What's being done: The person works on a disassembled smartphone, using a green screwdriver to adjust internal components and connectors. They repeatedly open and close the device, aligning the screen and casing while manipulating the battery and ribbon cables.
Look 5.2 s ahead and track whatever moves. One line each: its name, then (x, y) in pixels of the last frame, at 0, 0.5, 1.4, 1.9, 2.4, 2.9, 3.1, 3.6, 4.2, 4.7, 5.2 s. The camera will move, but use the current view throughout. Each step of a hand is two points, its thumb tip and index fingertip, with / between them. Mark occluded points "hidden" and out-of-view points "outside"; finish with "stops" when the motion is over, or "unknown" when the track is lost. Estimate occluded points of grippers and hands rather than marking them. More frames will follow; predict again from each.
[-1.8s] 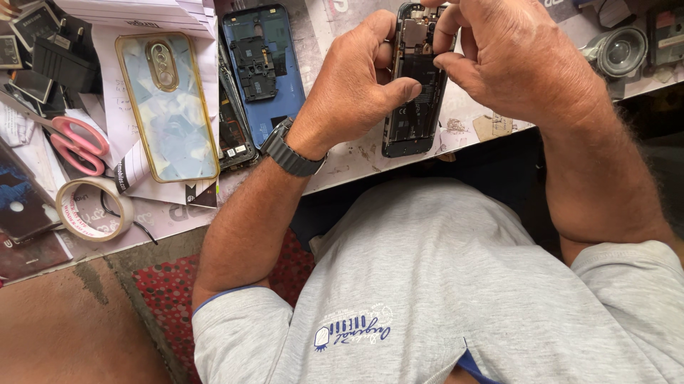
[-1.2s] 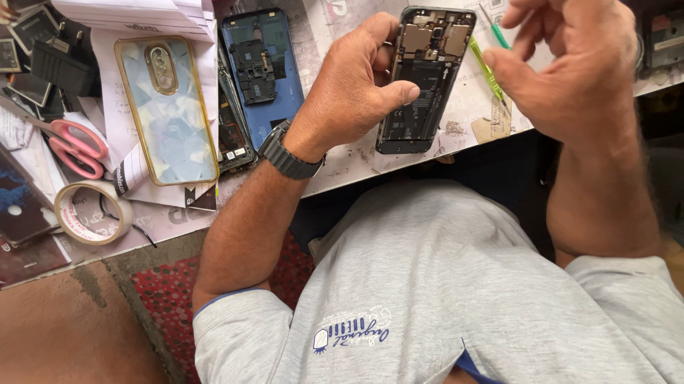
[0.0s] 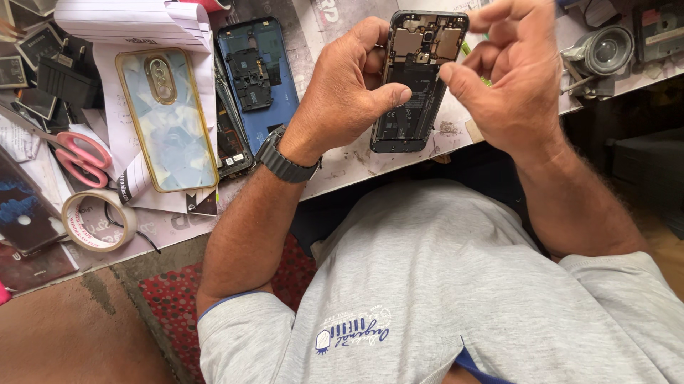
black smartphone with exposed internals: (418, 82) (415, 81) (414, 83) (408, 86) (406, 89) (416, 69) (415, 73) (425, 69) (411, 65) (408, 66) (406, 60)
left hand: (406, 92)/(407, 46) (410, 66)/(402, 38) (413, 58)/(402, 17) (413, 60)/(400, 17) (409, 64)/(399, 18) (398, 69)/(406, 20) (398, 74)/(408, 33) (390, 35)/(430, 53) (363, 30)/(440, 55) (354, 29)/(436, 52) (362, 32)/(433, 50)
right hand: (446, 63)/(488, 9) (440, 55)/outside (431, 57)/outside (433, 63)/(460, 13) (427, 66)/(455, 22) (446, 50)/(444, 43) (435, 49)/(436, 52) (448, 34)/outside (448, 36)/outside (451, 37)/outside (447, 30)/outside

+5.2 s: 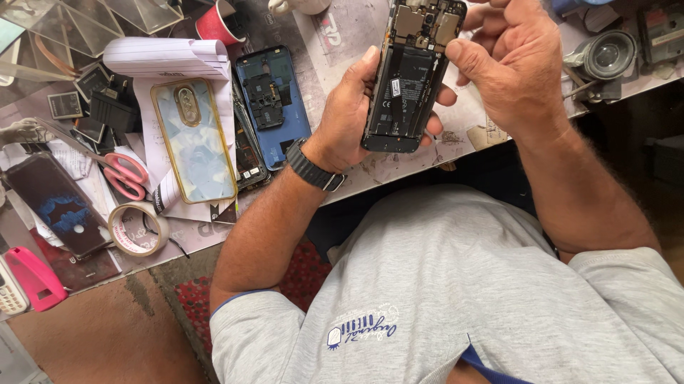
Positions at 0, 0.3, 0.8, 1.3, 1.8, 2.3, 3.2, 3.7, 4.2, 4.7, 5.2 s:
black smartphone with exposed internals: (413, 73) (411, 69) (422, 71) (425, 76) (425, 75) (425, 74) (431, 73) (433, 71) stops
left hand: (369, 49)/(438, 61) (373, 49)/(433, 60) (417, 86)/(423, 48) (433, 112)/(424, 46) (436, 111)/(422, 46) (442, 113)/(420, 40) (453, 112)/(425, 32) stops
right hand: (451, 42)/(465, 5) (449, 50)/(467, 19) (440, 71)/(438, 66) (445, 45)/(443, 54) (447, 61)/(446, 54) (449, 60)/(453, 64) (456, 61)/(462, 62) (457, 59)/(463, 60) stops

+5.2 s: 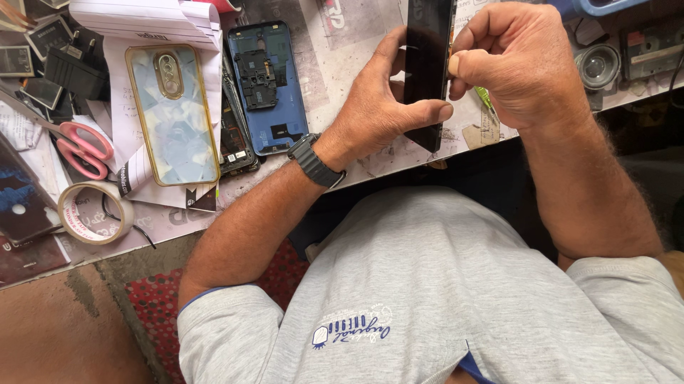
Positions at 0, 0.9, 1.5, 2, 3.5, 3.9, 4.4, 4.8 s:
black smartphone with exposed internals: (429, 68) (432, 66) (438, 62) (454, 69) (443, 69) (440, 65) (420, 72) (414, 75)
left hand: (444, 109)/(419, 28) (449, 108)/(423, 30) (456, 106)/(430, 30) (470, 117)/(439, 27) (462, 111)/(419, 28) (448, 95)/(417, 32) (419, 74)/(414, 41) (417, 82)/(410, 32)
right hand: (453, 58)/(456, 58) (455, 56)/(459, 57) (465, 55)/(468, 58) (482, 68)/(483, 72) (478, 68)/(475, 66) (464, 74)/(472, 64) (457, 72)/(453, 72) (458, 72)/(452, 55)

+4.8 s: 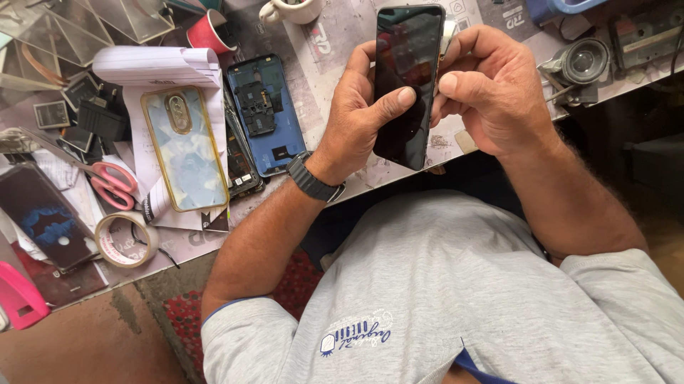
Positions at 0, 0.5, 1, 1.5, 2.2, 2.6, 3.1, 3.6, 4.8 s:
black smartphone with exposed internals: (407, 85) (390, 99) (374, 104) (375, 110) (393, 110) (401, 101) (399, 105) (398, 116) (424, 130)
left hand: (409, 92)/(401, 45) (368, 68)/(403, 68) (339, 57)/(420, 89) (376, 126)/(409, 98) (379, 162)/(385, 57) (383, 153)/(386, 46) (376, 168)/(385, 59) (377, 181)/(394, 78) (402, 176)/(429, 87)
right hand: (448, 79)/(442, 63) (417, 95)/(401, 68) (400, 79)/(419, 19) (397, 91)/(408, 50) (396, 119)/(440, 63) (393, 115)/(449, 56) (401, 113)/(472, 66) (410, 129)/(450, 94) (439, 149)/(480, 113)

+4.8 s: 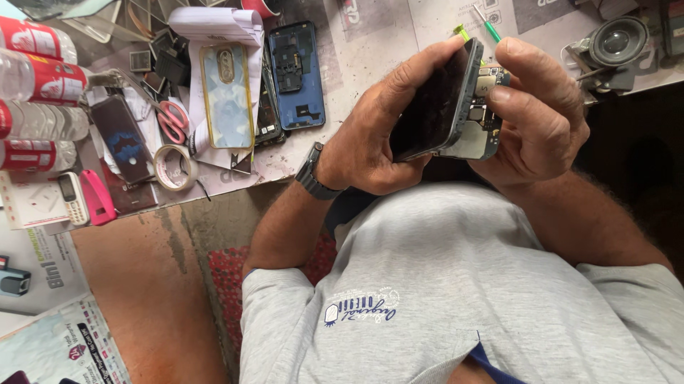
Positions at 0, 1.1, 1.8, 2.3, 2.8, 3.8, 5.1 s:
black smartphone with exposed internals: (436, 102) (442, 161) (432, 168) (435, 164) (426, 161) (390, 157) (387, 157)
left hand: (417, 153)/(438, 55) (430, 213)/(429, 125) (428, 216)/(412, 134) (431, 212)/(416, 130) (422, 213)/(413, 130) (395, 203)/(403, 135) (391, 199)/(400, 138)
right hand: (449, 123)/(492, 88) (455, 161)/(488, 136) (441, 162)/(466, 140) (446, 157)/(469, 137) (437, 157)/(462, 132) (399, 160)/(425, 129) (395, 157)/(418, 130)

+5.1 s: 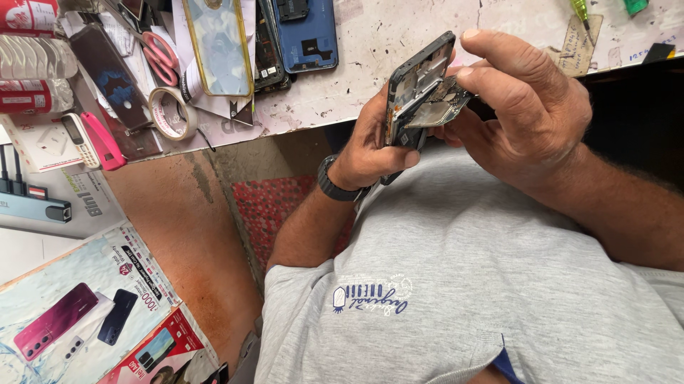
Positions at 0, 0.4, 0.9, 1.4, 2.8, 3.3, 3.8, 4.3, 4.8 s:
black smartphone with exposed internals: (415, 105) (415, 105) (425, 107) (427, 103) (464, 91) (466, 89) (475, 91) (465, 98) (447, 42)
left hand: (415, 154)/(434, 77) (416, 155)/(435, 78) (417, 154)/(451, 90) (423, 149)/(456, 83) (473, 125)/(492, 26) (459, 129)/(517, 47) (445, 136)/(540, 68) (431, 134)/(515, 88) (436, 78)/outside
right hand: (425, 106)/(458, 74) (427, 104)/(459, 77) (435, 106)/(471, 78) (440, 99)/(475, 74) (491, 75)/(532, 24) (501, 55)/(530, 8) (570, 31)/(549, 6) (540, 66)/(515, 37) (502, 65)/outside

